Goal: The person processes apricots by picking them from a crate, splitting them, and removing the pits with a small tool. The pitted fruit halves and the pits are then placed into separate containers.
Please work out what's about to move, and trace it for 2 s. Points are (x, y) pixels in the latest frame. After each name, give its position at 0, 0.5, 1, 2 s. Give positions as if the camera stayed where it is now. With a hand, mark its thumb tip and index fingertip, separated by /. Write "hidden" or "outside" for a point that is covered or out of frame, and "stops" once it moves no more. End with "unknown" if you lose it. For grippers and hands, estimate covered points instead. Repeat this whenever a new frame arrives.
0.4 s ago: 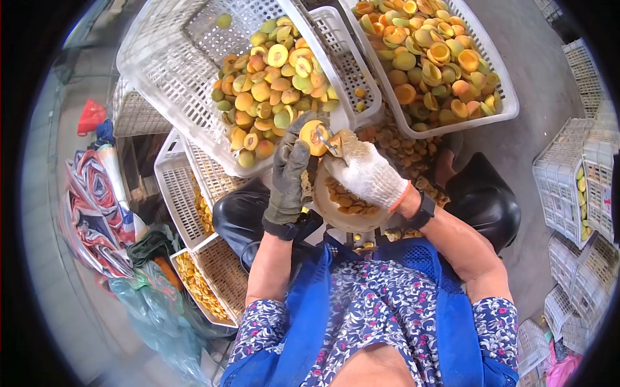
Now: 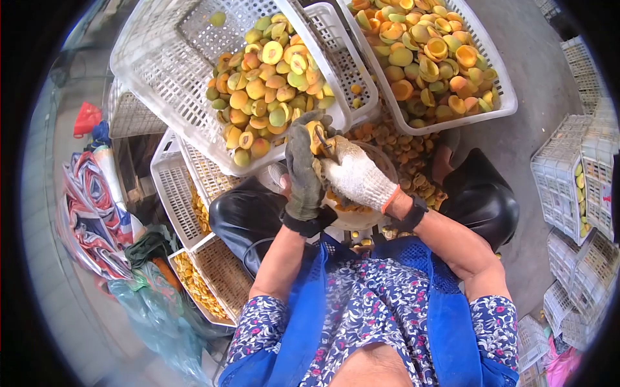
yellow apricot half: (316, 137) (317, 145) (316, 159) hidden
small metal pitting tool: (327, 147) (328, 157) (333, 208) (341, 123)
left hand: (301, 132)/(321, 118) (294, 126)/(326, 131) (301, 141)/(327, 153) (281, 131)/(273, 118)
right hand: (326, 165)/(325, 151) (325, 177)/(327, 176) (353, 216)/(355, 215) (347, 146)/(345, 141)

